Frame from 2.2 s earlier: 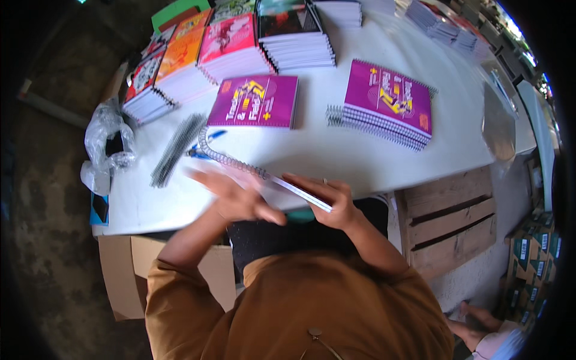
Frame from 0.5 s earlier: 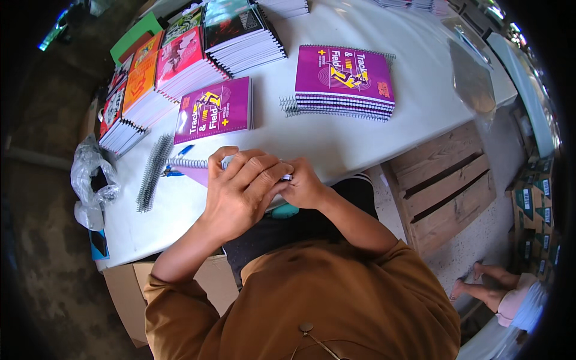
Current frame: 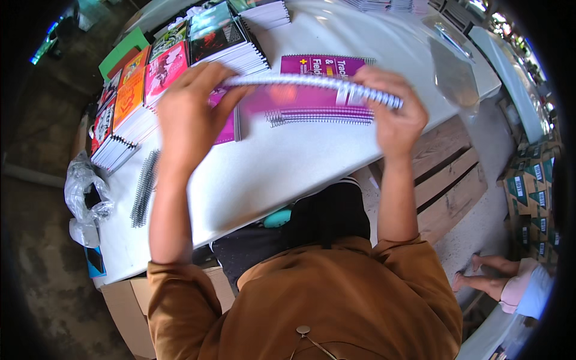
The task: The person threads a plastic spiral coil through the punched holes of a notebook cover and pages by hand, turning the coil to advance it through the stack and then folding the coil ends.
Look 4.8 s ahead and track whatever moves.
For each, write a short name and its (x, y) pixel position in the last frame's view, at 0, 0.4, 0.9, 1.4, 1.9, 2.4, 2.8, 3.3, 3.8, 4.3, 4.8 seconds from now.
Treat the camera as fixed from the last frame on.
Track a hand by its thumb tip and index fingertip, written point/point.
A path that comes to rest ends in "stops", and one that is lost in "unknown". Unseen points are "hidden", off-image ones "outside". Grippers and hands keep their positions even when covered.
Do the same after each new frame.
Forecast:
purple Track & Field notebook: (301, 95) (326, 76) stops
purple Track & Field notebook: (225, 124) (225, 124) (193, 135) (224, 181) (213, 186) (214, 178) (215, 175) (216, 180) (215, 185) (210, 201) (221, 210)
spiral binding coil: (306, 81) (326, 99) (322, 99) stops
spiral binding coil: hidden hidden hidden hidden (143, 192) (122, 166) (169, 172) (157, 182) (173, 177) (160, 186) (172, 198)
left hand: (241, 100)/(235, 82) (284, 91)/(276, 83) (205, 164)/(209, 147) (212, 191)/(206, 175) (147, 171)/(142, 172) (131, 164)/(130, 166) (169, 168)/(176, 178) (174, 176)/(167, 163) (190, 184)/(170, 157) (233, 223)/(178, 194) (208, 216)/(151, 190)
right hand: (357, 98)/(360, 82) (368, 101)/(374, 83) (320, 153)/(334, 112) (263, 173)/(264, 167) (266, 167)/(256, 153) (269, 159)/(258, 146) (268, 159)/(259, 144) (270, 166)/(259, 153) (273, 175)/(253, 166) (262, 195)/(245, 183) (262, 208)/(249, 192)

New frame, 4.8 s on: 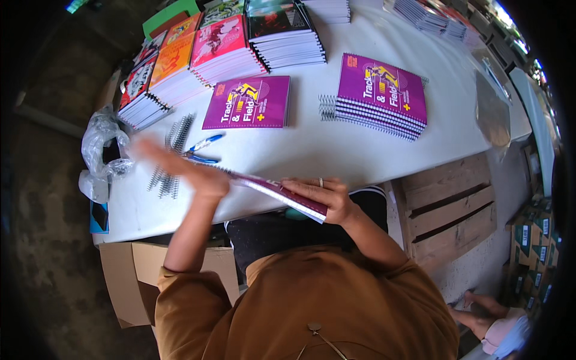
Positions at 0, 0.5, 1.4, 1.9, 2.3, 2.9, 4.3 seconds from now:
purple Track & Field notebook: (270, 191) (270, 183) (265, 173) (259, 160) (249, 158) (351, 77) (379, 80)
purple Track & Field notebook: (247, 103) (247, 103) (247, 103) (247, 103) (247, 103) (247, 103) (265, 159)
spiral binding coil: (212, 167) (220, 168) (230, 152) (253, 152) (243, 143) (396, 48) (382, 59)
left hand: (245, 194)/(190, 154) (290, 222)/(267, 195) (310, 218)/(288, 186) (317, 224)/(300, 181) (318, 179)/(324, 158) (313, 93)/(276, 65) (246, 175)/(258, 164)
right hand: (300, 198)/(293, 179) (301, 196)/(293, 179) (300, 184)/(286, 163) (291, 185)/(283, 161) (293, 179)/(294, 167) (413, 116)/(412, 96) (301, 180)/(277, 159)

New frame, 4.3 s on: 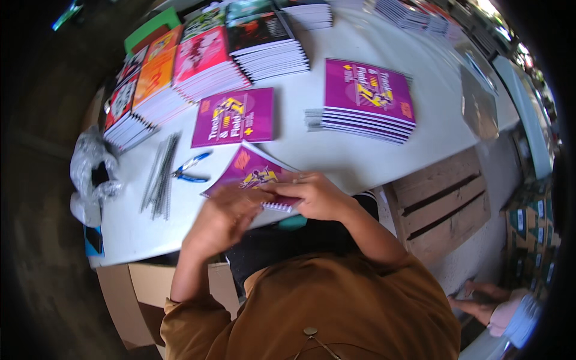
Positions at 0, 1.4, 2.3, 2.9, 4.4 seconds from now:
purple Track & Field notebook: (255, 176) (282, 172) (275, 181) (258, 201) (259, 203)
spiral binding coil: hidden (206, 158) (197, 175) (175, 183) (231, 189)
left hand: (237, 193)/(248, 181) (208, 166)/(205, 170) (208, 186)/(203, 170) (248, 211)/(204, 188) (285, 234)/(249, 196)
right hand: (292, 194)/(267, 175) (314, 173)/(307, 161) (309, 183)/(299, 168) (300, 200)/(285, 188) (286, 210)/(271, 194)

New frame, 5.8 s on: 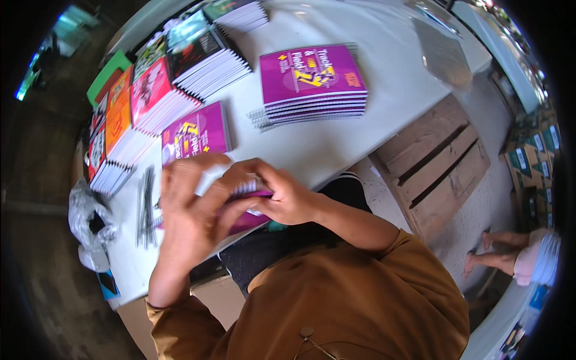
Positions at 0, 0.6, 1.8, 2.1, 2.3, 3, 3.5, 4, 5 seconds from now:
purple Track & Field notebook: (236, 209) (309, 66) stops
purple Track & Field notebook: (194, 135) (194, 135) (253, 171) (246, 175) (248, 174) (244, 189) (240, 192) (237, 207) (224, 219)
spiral binding coil: (239, 188) (310, 92) stops
spiral binding coil: hidden hidden (136, 181) (135, 206) (152, 185) (173, 223) (150, 212) (170, 209) (165, 214)
left hand: (242, 198)/(229, 169) (250, 102)/(242, 87) (138, 187)/(133, 192) (133, 194)/(130, 198) (149, 191)/(152, 193) (163, 197)/(177, 221) (173, 215)/(162, 203) (205, 218)/(154, 193) (244, 250)/(189, 226)
right hand: (245, 194)/(235, 172) (370, 98)/(369, 74) (268, 172)/(262, 160) (261, 171)/(256, 158) (264, 173)/(253, 158) (269, 187)/(255, 179) (263, 188)/(251, 180) (266, 197)/(242, 192) (255, 220)/(237, 209)

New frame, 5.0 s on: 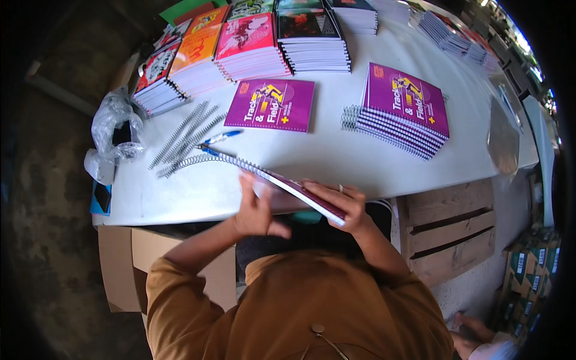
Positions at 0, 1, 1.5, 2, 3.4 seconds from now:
purple Track & Field notebook: (284, 191) (272, 178) (276, 168) (333, 179) (409, 96)
spiral binding coil: (214, 157) (237, 169) (262, 161) (300, 169) (416, 75)
left hand: (279, 228)/(243, 181) (302, 254)/(298, 213) (319, 233)/(313, 181) (328, 182)/(336, 142) (271, 145)/(279, 126)
right hand: (311, 205)/(306, 187) (297, 200)/(289, 180) (298, 189)/(293, 163) (332, 180)/(335, 159) (379, 156)/(396, 136)

